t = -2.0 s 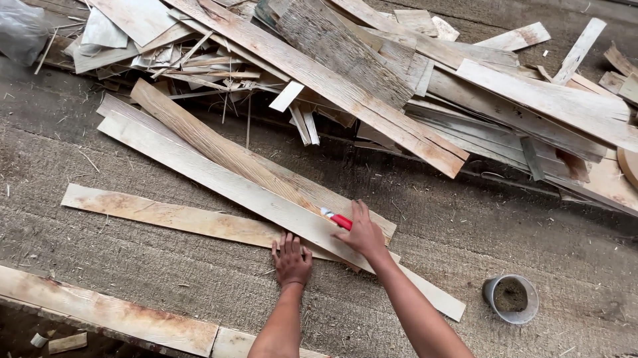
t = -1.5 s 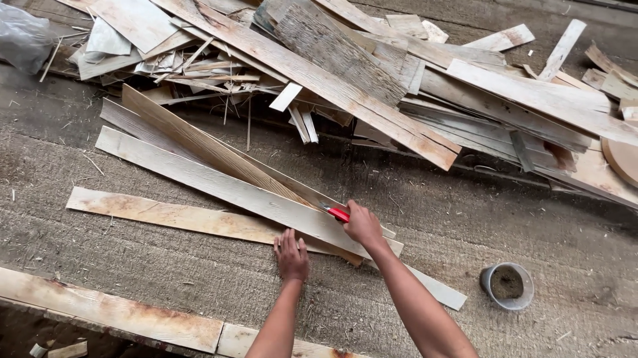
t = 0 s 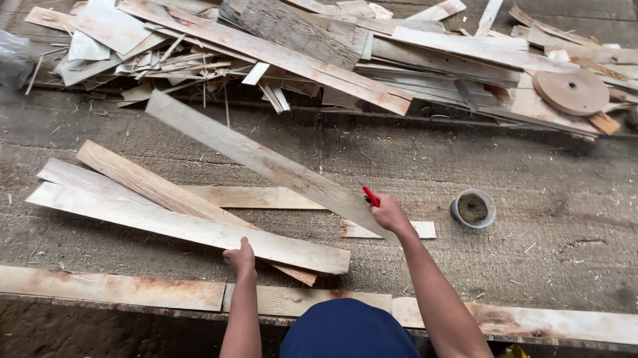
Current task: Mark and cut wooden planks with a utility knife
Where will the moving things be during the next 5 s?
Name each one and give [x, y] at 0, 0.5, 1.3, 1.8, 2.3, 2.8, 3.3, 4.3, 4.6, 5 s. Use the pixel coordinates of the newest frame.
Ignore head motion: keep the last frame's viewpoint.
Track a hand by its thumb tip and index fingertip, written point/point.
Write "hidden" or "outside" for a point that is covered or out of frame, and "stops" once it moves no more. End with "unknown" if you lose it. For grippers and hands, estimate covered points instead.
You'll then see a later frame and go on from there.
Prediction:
red utility knife: [371, 196] [370, 207] [437, 244] [428, 246] [425, 250] [447, 256] [429, 248] [460, 219] [455, 204] [442, 194]
long grey-beige grained wood strip: [271, 165] [259, 210] [271, 204] [270, 203] [278, 209] [312, 208] [377, 209] [483, 173] [489, 165] [490, 159]
left hand: [247, 237]/[232, 251] [245, 216]/[235, 220] [265, 210]/[255, 209] [269, 207]/[262, 200] [248, 217]/[260, 206] [267, 219]/[273, 220] [346, 219]/[343, 222] [344, 203]/[327, 196] [355, 196]/[338, 190] [367, 186]/[350, 180]
right hand: [368, 209]/[365, 213] [373, 222]/[363, 217] [431, 228]/[433, 230] [429, 222]/[423, 233] [421, 231]/[424, 236] [453, 237]/[443, 240] [427, 229]/[428, 233] [453, 203]/[450, 205] [448, 190]/[444, 193] [435, 185]/[432, 185]

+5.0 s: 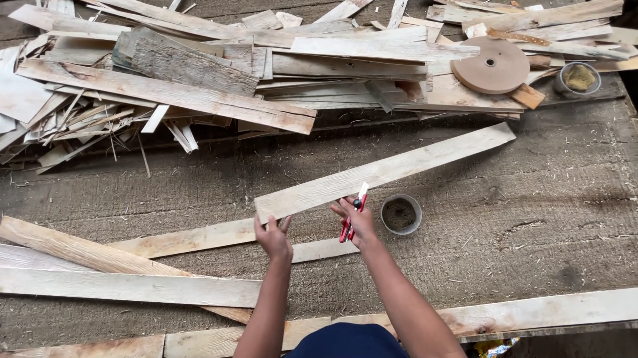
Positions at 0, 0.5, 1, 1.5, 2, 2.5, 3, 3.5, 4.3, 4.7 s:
red utility knife: [353, 212] [371, 182] [361, 178] [406, 158] [411, 154] [413, 147] [399, 146] [325, 241] [252, 288] [232, 289]
long grey-beige grained wood strip: [386, 171] [445, 142] [441, 143] [497, 127] [503, 129] [498, 126] [460, 117] stops
left hand: [271, 219]/[257, 214] [336, 182]/[323, 166] [324, 178]/[313, 168] [308, 204]/[306, 189] [309, 206]/[310, 191] [308, 206]/[310, 191] [306, 208]/[309, 195] [268, 262]/[270, 252] [200, 307]/[204, 296] [161, 310]/[155, 301]
right hand: [341, 205]/[345, 202] [360, 170]/[365, 175] [350, 170]/[356, 171] [402, 151]/[407, 153] [407, 147]/[414, 149] [408, 140]/[410, 143] [392, 138]/[394, 138] [308, 239]/[311, 244] [248, 308]/[248, 284] [230, 315]/[232, 284]

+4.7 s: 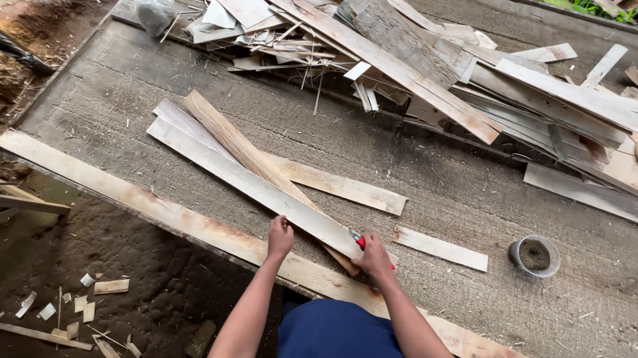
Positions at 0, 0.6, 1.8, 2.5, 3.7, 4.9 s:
red utility knife: [361, 243] [342, 231] [308, 237] [337, 237] [331, 246] [358, 235]
long cream-white wood strip: [254, 187] [222, 190] [105, 136] [99, 139] [220, 200] [220, 200]
long orange-brown grained wood strip: [262, 171] [261, 166] [216, 207] stops
long pinkish-white grained wood strip: [194, 130] [194, 130] [194, 130] [243, 180] [259, 188] [218, 162]
left hand: [290, 229]/[287, 219] [247, 211]/[236, 214] [240, 223]/[228, 226] [230, 218]/[217, 217] [267, 204]/[259, 202] [251, 188]/[238, 187]
right hand: [351, 263]/[360, 238] [328, 242]/[340, 230] [296, 250]/[303, 233] [336, 245]/[338, 242] [317, 255]/[322, 257] [343, 242]/[347, 243]

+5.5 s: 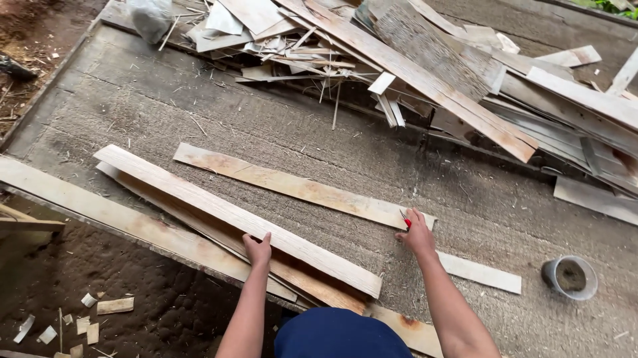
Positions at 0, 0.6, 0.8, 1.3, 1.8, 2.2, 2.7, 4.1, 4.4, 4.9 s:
red utility knife: [408, 223] [386, 210] [404, 221] [400, 213] [399, 210] [400, 217] [417, 245] [396, 229] [396, 238] [409, 257]
long yellowish stained wood strip: [304, 188] [262, 177] [264, 177] [263, 174] [262, 172] [262, 171] [262, 171] [270, 165] [270, 166] [272, 172]
left hand: [269, 233]/[252, 235] [320, 208]/[316, 194] [347, 212]/[350, 196] [369, 219]/[382, 205] [367, 215]/[381, 205] [366, 215]/[380, 205] [379, 219]/[382, 218] [373, 219]/[381, 200] [374, 219]/[382, 200] [374, 229]/[384, 205]
right hand: [395, 238]/[406, 212] [372, 216]/[381, 199] [392, 219]/[398, 218] [390, 218]/[396, 223] [388, 215]/[394, 221] [390, 223]/[396, 226] [410, 236]/[411, 233] [386, 234]/[389, 239] [389, 242]/[391, 248] [399, 249]/[400, 250]

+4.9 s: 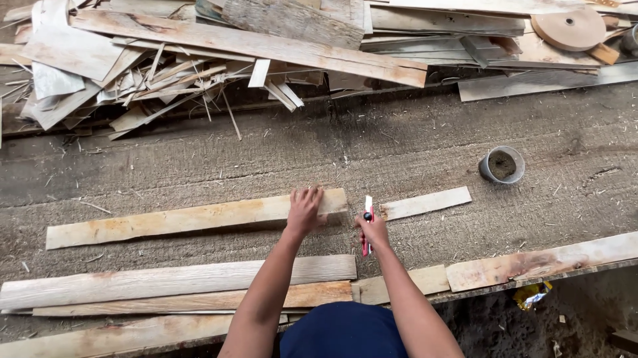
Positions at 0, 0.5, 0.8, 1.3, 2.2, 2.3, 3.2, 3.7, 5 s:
red utility knife: [367, 225] [364, 229] [370, 224] [370, 221] [408, 200] [412, 198] [305, 141] [274, 147] [237, 126]
long yellowish stained wood strip: [197, 218] [205, 237] [218, 234] [237, 196] [256, 167] [262, 166] [158, 133] [117, 136] [117, 136]
left hand: [325, 217]/[322, 190] [331, 238]/[333, 215] [292, 235]/[277, 223] [272, 257]/[257, 246] [230, 222]/[211, 212] [229, 222]/[209, 212] [233, 223]/[213, 211] stops
right hand: [355, 223]/[357, 222] [348, 227]/[355, 226] [355, 221]/[360, 216] [355, 216]/[361, 212] [397, 194]/[401, 191] [400, 191]/[407, 187] [294, 138]/[297, 138] [263, 139]/[266, 140] [236, 137]/[238, 129]

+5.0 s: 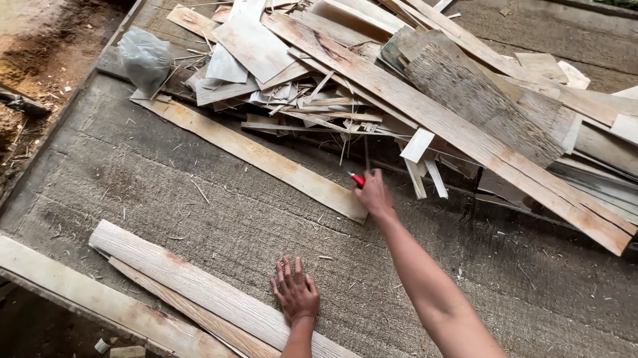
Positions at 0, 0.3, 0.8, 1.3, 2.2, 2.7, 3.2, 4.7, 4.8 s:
red utility knife: [359, 180] [375, 177] [356, 202] [319, 181] [311, 188] [309, 182] [339, 241] outside outside
long pinkish-white grained wood strip: [229, 300] [229, 300] [229, 300] [229, 300] [229, 300] [229, 300] hidden [253, 294] [263, 279]
long yellowish stained wood strip: [251, 154] [251, 154] [246, 150] [216, 127] [212, 123] [210, 119] stops
left hand: [309, 277]/[296, 257] [310, 277]/[296, 257] [310, 277]/[297, 257] [310, 278]/[297, 258] [310, 278]/[297, 258] [310, 278]/[297, 257] [311, 279]/[298, 258] [317, 356]/[327, 326] [321, 337]/[330, 318]
right hand: [352, 190]/[358, 183] [362, 185]/[377, 177] [348, 220]/[355, 195] [316, 191]/[323, 177] [310, 199]/[311, 182] [306, 188]/[311, 169] [331, 244]/[332, 240] outside outside/[394, 355]

